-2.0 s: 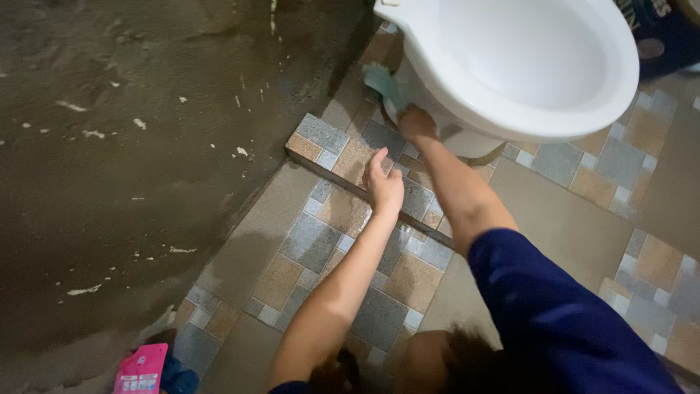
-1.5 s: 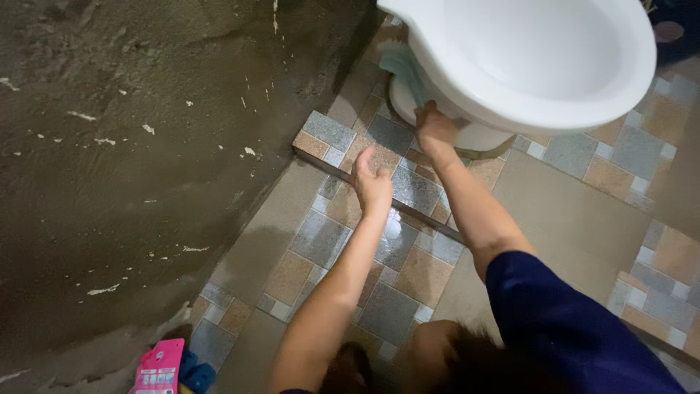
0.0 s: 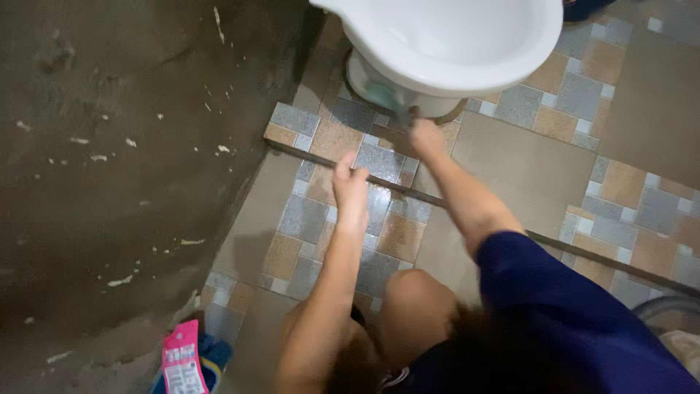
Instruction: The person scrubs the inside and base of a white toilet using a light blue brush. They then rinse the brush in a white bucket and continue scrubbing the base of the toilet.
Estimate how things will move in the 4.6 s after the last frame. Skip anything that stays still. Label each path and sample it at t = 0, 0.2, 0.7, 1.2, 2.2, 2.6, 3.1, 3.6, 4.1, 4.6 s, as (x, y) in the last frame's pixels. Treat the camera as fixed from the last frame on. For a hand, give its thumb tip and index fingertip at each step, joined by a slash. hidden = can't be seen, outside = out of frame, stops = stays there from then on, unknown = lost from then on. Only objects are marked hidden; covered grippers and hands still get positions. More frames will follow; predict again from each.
light blue scrub brush: (388, 101) (394, 110) (386, 103) (396, 106) (389, 104) (380, 88) (399, 101) (380, 97) (407, 107) (416, 105)
left hand: (364, 172)/(352, 152) (381, 172)/(371, 153) (376, 153)/(355, 133) (381, 150)/(364, 129) (385, 151)/(370, 128) (389, 148)/(372, 125) (385, 146)/(370, 123) (387, 148)/(372, 124) (382, 145)/(365, 121) (382, 144)/(368, 120)
right hand: (406, 126)/(412, 114) (417, 128)/(416, 121) (400, 127)/(396, 107) (408, 137)/(409, 118) (390, 141)/(397, 115) (398, 127)/(395, 99) (429, 125)/(414, 104) (410, 125)/(394, 102) (429, 154)/(424, 132) (443, 150)/(433, 128)

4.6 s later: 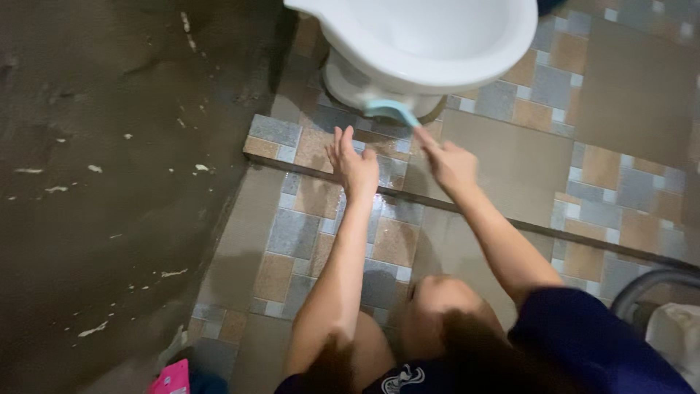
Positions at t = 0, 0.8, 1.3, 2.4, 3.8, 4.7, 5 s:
light blue scrub brush: (396, 108) (390, 104) (327, 102) (356, 113) (386, 140) (373, 126) (360, 121)
left hand: (367, 152)/(349, 129) (379, 157)/(363, 130) (380, 165)/(362, 142) (355, 165)/(337, 147) (361, 169)/(343, 148) (359, 181)/(343, 160) (360, 180)/(345, 159)
right hand: (429, 151)/(417, 130) (418, 145)/(411, 123) (353, 124)/(340, 103) (373, 142)/(375, 136) (412, 157)/(406, 147) (393, 140)/(386, 124) (382, 134)/(373, 118)

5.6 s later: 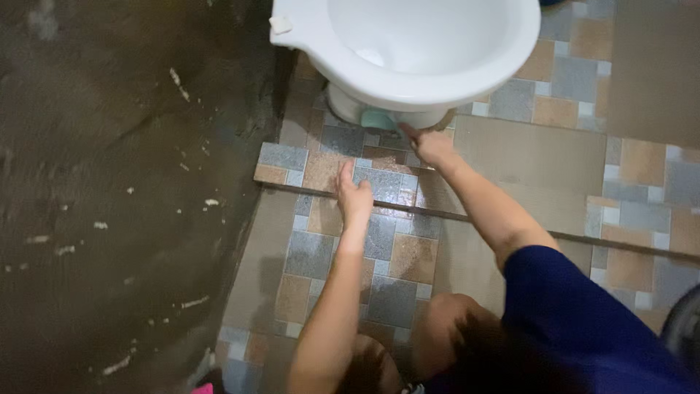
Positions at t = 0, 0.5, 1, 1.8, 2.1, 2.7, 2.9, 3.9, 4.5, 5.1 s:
light blue scrub brush: (383, 121) (376, 126) (388, 143) (380, 138) (402, 142) (395, 136) (391, 137) (423, 125) (455, 96) (463, 112)
left hand: (364, 180)/(349, 160) (368, 197)/(352, 175) (351, 182)/(341, 158) (364, 174)/(354, 150) (344, 180)/(333, 156) (350, 180)/(339, 158) (354, 179)/(344, 155) (336, 175)/(324, 153) (333, 181)/(317, 156) (342, 182)/(327, 156)
right hand: (410, 140)/(398, 122) (393, 133)/(392, 121) (413, 159)/(405, 144) (416, 143)/(402, 136) (427, 154)/(418, 144) (431, 154)/(412, 138) (430, 153)/(410, 137) (422, 159)/(410, 186) (450, 131)/(435, 153) (453, 166)/(453, 141)

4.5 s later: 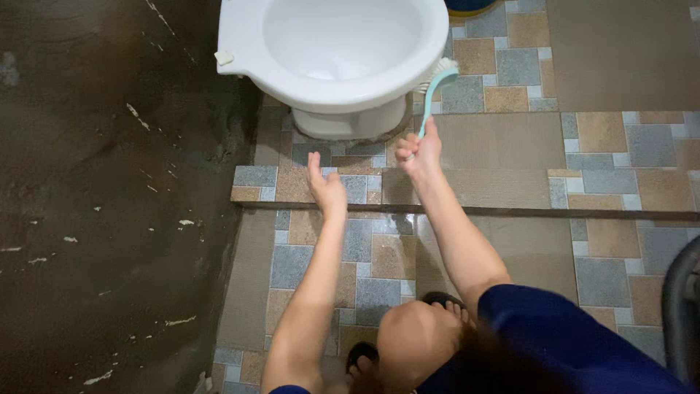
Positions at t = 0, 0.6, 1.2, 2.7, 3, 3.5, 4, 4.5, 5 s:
light blue scrub brush: (433, 86) (437, 94) (445, 97) (401, 121) (402, 122) (419, 111) (413, 112) (410, 116) (393, 144)
left hand: (332, 176)/(316, 155) (339, 176)/(325, 153) (357, 171)/(345, 148) (349, 184)/(337, 161) (350, 184)/(338, 162) (355, 184)/(346, 161) stops
right hand: (434, 120)/(422, 140) (433, 143)/(433, 124) (444, 139)/(442, 127) (391, 150)/(391, 144) (392, 151)/(391, 148) (416, 131)/(403, 137) (422, 129)/(418, 123) (411, 140)/(412, 134) (380, 168)/(383, 162)

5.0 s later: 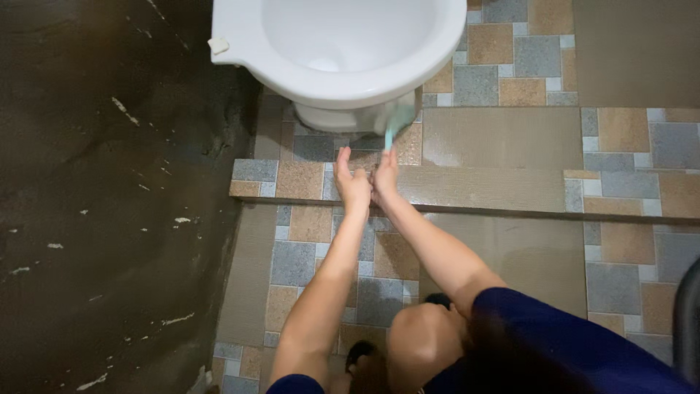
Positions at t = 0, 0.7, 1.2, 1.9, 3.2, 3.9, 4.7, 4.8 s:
light blue scrub brush: (396, 123) (394, 128) (430, 104) (411, 27) outside outside outside outside
left hand: (357, 171)/(348, 148) (353, 169)/(341, 146) (346, 166)/(333, 144) (317, 204)/(295, 174) outside outside outside outside
right hand: (383, 150)/(386, 142) (391, 143)/(383, 159) (433, 115)/(428, 133) (419, 62)/(406, 72) outside outside outside outside

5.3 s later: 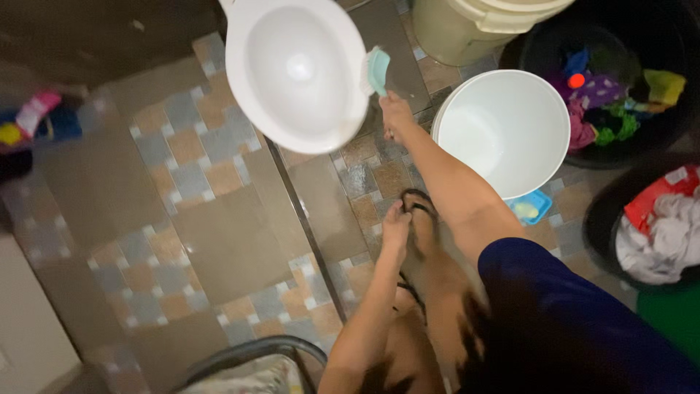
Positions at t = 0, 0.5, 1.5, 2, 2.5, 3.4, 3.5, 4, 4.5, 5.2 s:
light blue scrub brush: (377, 72) (357, 71) (354, 111) (363, 132) (362, 156) (379, 111) (375, 89) (362, 43) (312, 3) outside
white bucket with dark blue exterior: (502, 135) (502, 135) (397, 197) (345, 275) (354, 342) (329, 322) (329, 322) (329, 322) (329, 322) hidden
left hand: (408, 213)/(400, 199) (419, 171)/(388, 159) (350, 207)/(338, 194) (307, 297)/(292, 285) (321, 365)/(306, 352) (369, 173)/(353, 161) (370, 162)/(355, 150) (365, 135)/(352, 120) (362, 109)/(346, 95) (357, 111)/(341, 97)
right hand: (384, 100)/(384, 92) (373, 99)/(375, 84) (382, 124)/(374, 105) (389, 149)/(382, 131) (390, 173)/(383, 155) (396, 135)/(393, 117) (391, 113)/(388, 98) (384, 76)/(378, 61) (336, 23)/(330, 10) (326, 1)/outside

